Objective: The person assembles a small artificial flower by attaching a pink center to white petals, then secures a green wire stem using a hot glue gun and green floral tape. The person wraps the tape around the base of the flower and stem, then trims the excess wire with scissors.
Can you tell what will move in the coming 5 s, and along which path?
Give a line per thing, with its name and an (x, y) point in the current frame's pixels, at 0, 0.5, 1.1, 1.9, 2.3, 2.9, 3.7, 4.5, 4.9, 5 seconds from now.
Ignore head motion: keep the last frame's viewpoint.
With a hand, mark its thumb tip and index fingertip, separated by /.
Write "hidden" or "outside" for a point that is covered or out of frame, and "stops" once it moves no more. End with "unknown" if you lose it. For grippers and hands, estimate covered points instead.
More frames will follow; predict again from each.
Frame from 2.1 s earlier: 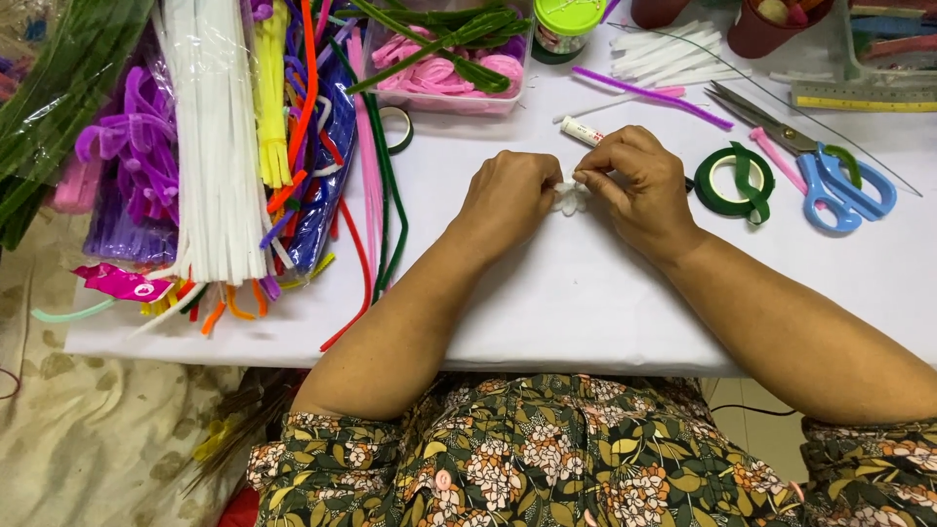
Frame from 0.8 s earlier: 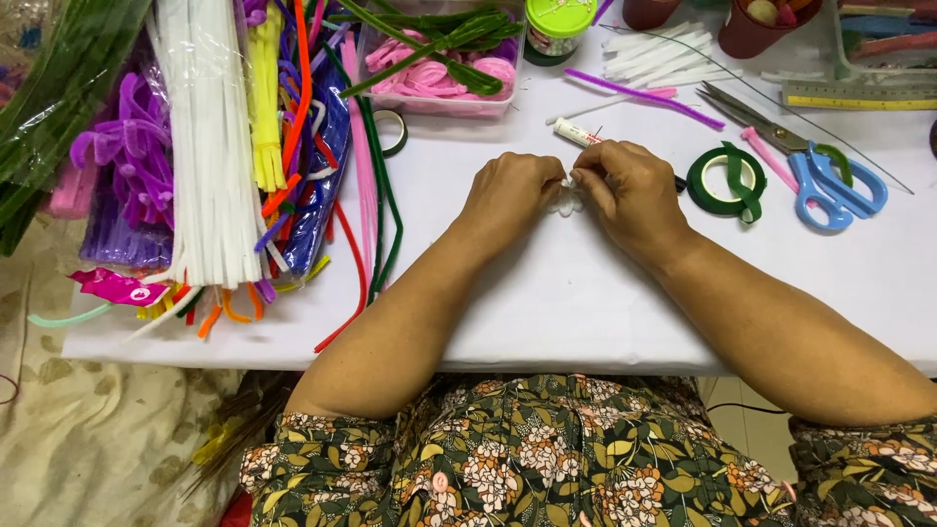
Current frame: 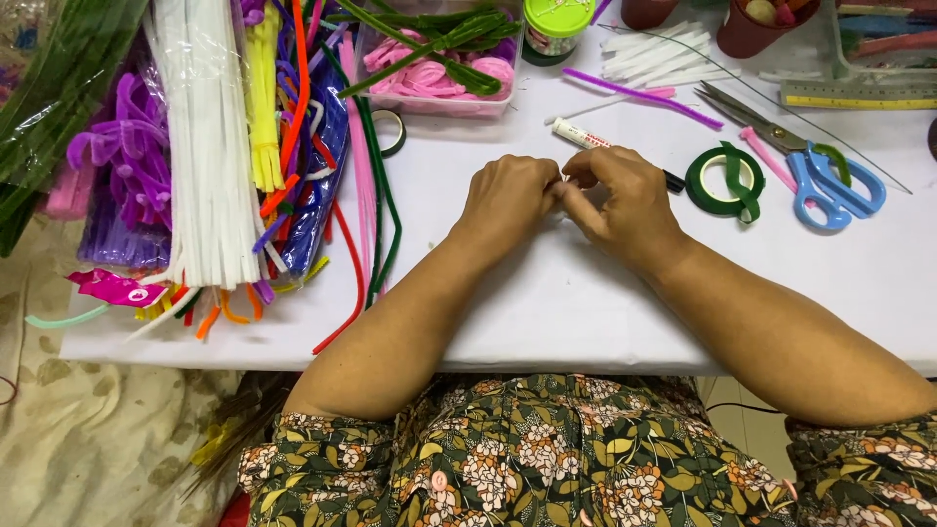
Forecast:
white pipe-cleaner flower with pink center: (561, 184) (569, 173) (572, 163) (583, 141) (593, 141) (599, 149) (579, 149) (564, 140) stops
left hand: (550, 183)/(549, 195) (545, 146)/(541, 165) (576, 164)/(573, 147) (577, 149)/(569, 149) (584, 147)/(582, 158) (609, 171)/(583, 138) (598, 162)/(595, 160) (582, 154)/(579, 149) (578, 152)/(577, 147) (573, 151)/(575, 150)
right hand: (563, 177)/(567, 175) (597, 145)/(599, 150) (596, 159)/(596, 167) (596, 180)/(603, 157) (604, 174)/(607, 155) (621, 160)/(618, 171) (602, 172)/(605, 165) (611, 169)/(592, 165) (604, 172)/(585, 169) (599, 173)/(586, 163)

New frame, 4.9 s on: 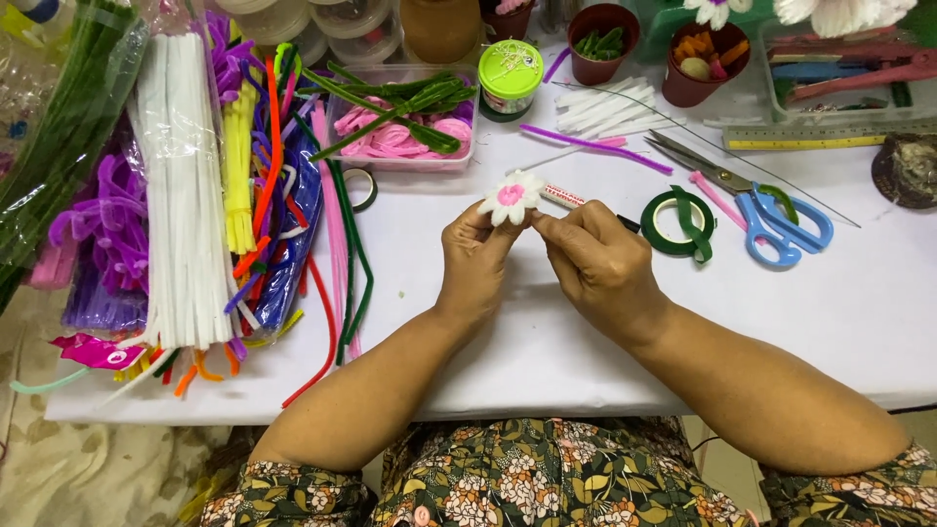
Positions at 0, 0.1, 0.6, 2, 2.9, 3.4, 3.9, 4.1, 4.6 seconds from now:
white pipe-cleaner flower with pink center: (511, 198) (509, 196) (493, 181) (458, 150) (495, 144) (512, 155) (530, 156) (544, 162) (557, 171)
blue hot glue gun: hidden hidden hidden hidden hidden hidden outside (832, 242) (678, 248)
left hand: (528, 206)/(529, 201) (524, 206)/(527, 204) (507, 191)/(513, 196) (472, 168)/(475, 175) (489, 168)/(501, 167) (502, 181)/(500, 179) (518, 194)/(523, 179) (525, 196)/(533, 187) (539, 208)/(549, 198)
right hand: (551, 226)/(532, 224) (547, 227)/(532, 219) (534, 242)/(531, 232) (550, 217)/(544, 206) (899, 203)/(910, 192) unknown

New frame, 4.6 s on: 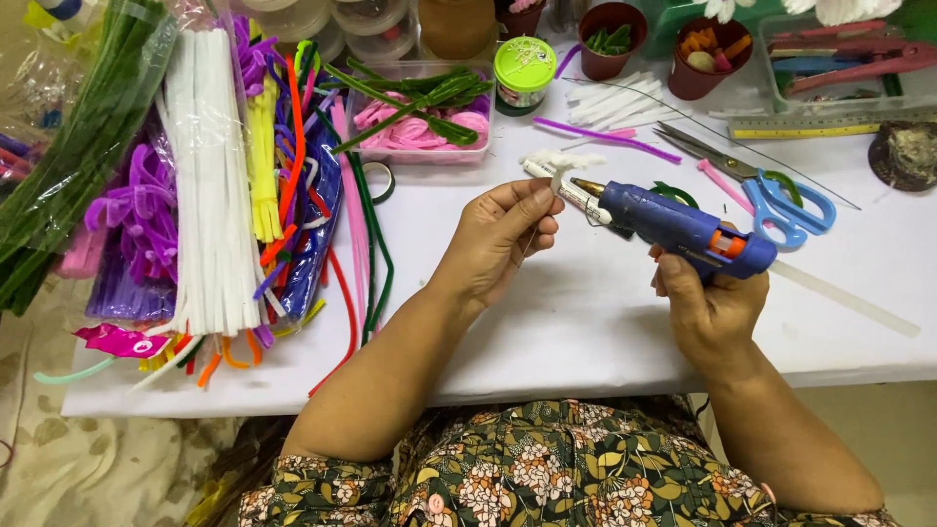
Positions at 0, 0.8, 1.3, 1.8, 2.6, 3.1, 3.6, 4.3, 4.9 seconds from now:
white pipe-cleaner flower with pink center: (564, 162) (570, 167) (577, 169) (580, 173) (556, 153) (518, 138) (520, 138) (526, 138) (530, 141)
blue hot glue gun: (681, 231) (673, 229) (688, 243) (687, 238) (913, 160) (923, 154) (936, 147) (936, 147) hidden
green floral tape roll: (672, 201) (672, 201) (672, 201) (672, 201) (672, 201) (672, 201) (672, 201) (672, 201) (671, 228)
left hand: (548, 197)/(556, 189) (553, 202)/(562, 196) (553, 202)/(562, 197) (557, 207)/(566, 200) (537, 192)/(546, 178) (508, 169)/(512, 161) (512, 171)/(515, 159) (519, 175)/(520, 161) (522, 177)/(524, 163)
right hand: (668, 253)/(662, 254) (663, 255)/(668, 263) (674, 267)/(686, 255) (673, 263)/(686, 253) (921, 202)/(907, 205) unknown

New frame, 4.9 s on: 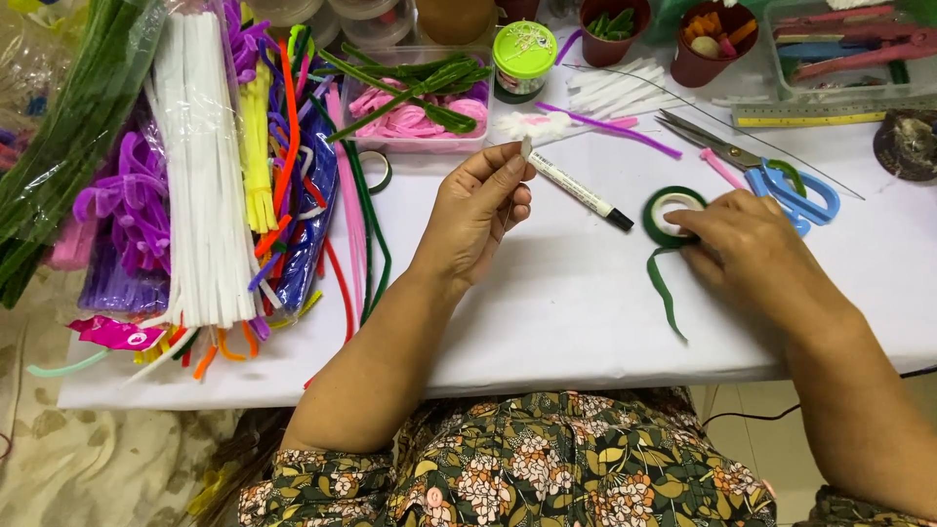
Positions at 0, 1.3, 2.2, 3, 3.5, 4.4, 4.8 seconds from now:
white pipe-cleaner flower with pink center: (531, 126) (544, 136) (562, 148) (562, 160) (568, 175) (578, 166) (562, 163)
green floral tape roll: (675, 215) (591, 165) (608, 162) (607, 170) hidden hidden (674, 202)
left hand: (522, 164)/(525, 150) (527, 163)/(529, 153) (552, 179)/(552, 170) (548, 180)/(551, 182) (546, 174)/(552, 188) (556, 186)/(558, 171) (546, 180)/(544, 172)
right hand: (687, 255)/(670, 218) (555, 171)/(558, 164) (558, 160)/(584, 165) (557, 171)/(580, 166) (548, 178)/(568, 160) (560, 170)/(582, 161) (554, 171)/(569, 155)

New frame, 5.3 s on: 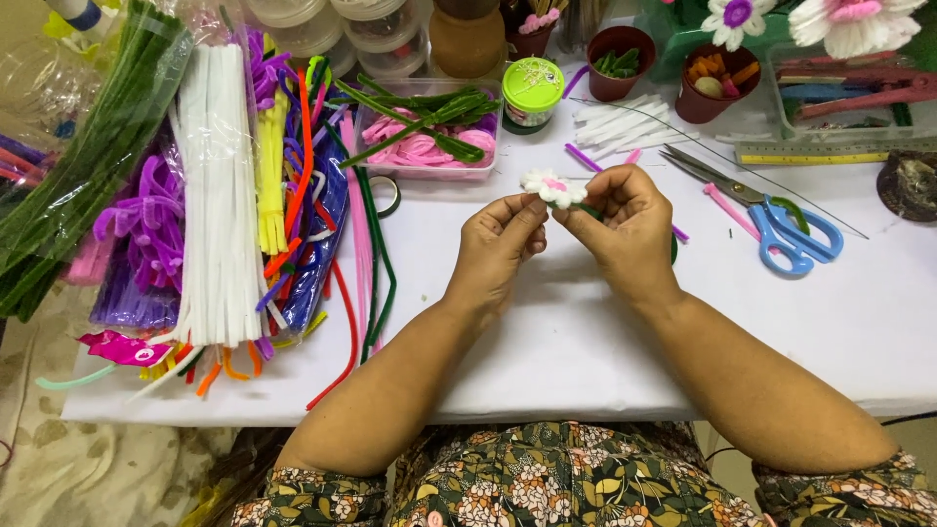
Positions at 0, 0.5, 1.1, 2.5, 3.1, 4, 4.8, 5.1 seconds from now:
white pipe-cleaner flower with pink center: (555, 189) (562, 196) (563, 216) (568, 196) (575, 204) (571, 200) (595, 200) (574, 196)
left hand: (543, 202)/(545, 203) (553, 211)/(555, 215) (561, 235)/(566, 247) (555, 218)/(558, 226) (566, 224)/(562, 231) (557, 224)/(559, 233) (573, 231)/(571, 233) (560, 226)/(566, 233)
right hand: (556, 208)/(591, 193) (557, 208)/(575, 207) (549, 222)/(558, 231) (558, 209)/(567, 221) (563, 209)/(576, 231) (555, 215)/(555, 229) (563, 214)/(576, 216) (558, 217)/(567, 224)

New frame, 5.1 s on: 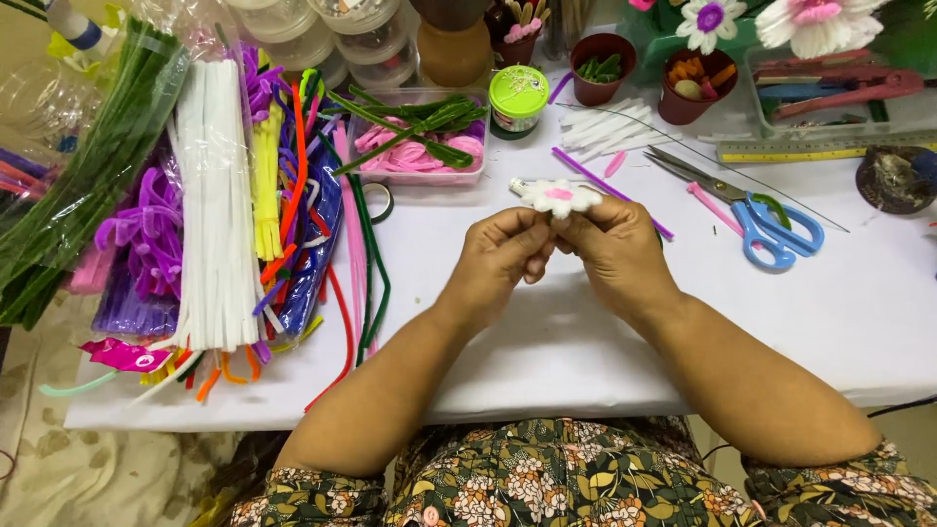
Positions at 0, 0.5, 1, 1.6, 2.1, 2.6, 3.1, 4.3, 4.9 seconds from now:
white pipe-cleaner flower with pink center: (559, 196) (563, 191) (572, 192) (565, 187) (560, 186) (530, 213) (528, 210) (537, 198) (524, 207)
left hand: (547, 226)/(554, 233) (544, 222)/(550, 227) (552, 224)/(556, 231) (546, 223)/(553, 229) (549, 225)/(557, 229) (545, 230)/(508, 165) (545, 229)/(508, 152) (552, 234)/(501, 148) (542, 227)/(500, 154)
right hand: (544, 217)/(553, 223) (549, 208)/(555, 221) (547, 206)/(554, 214) (554, 214)/(557, 217) (540, 216)/(540, 214) (522, 227)/(532, 232) (534, 240)/(538, 247) (527, 228)/(532, 238) (531, 230)/(540, 235)

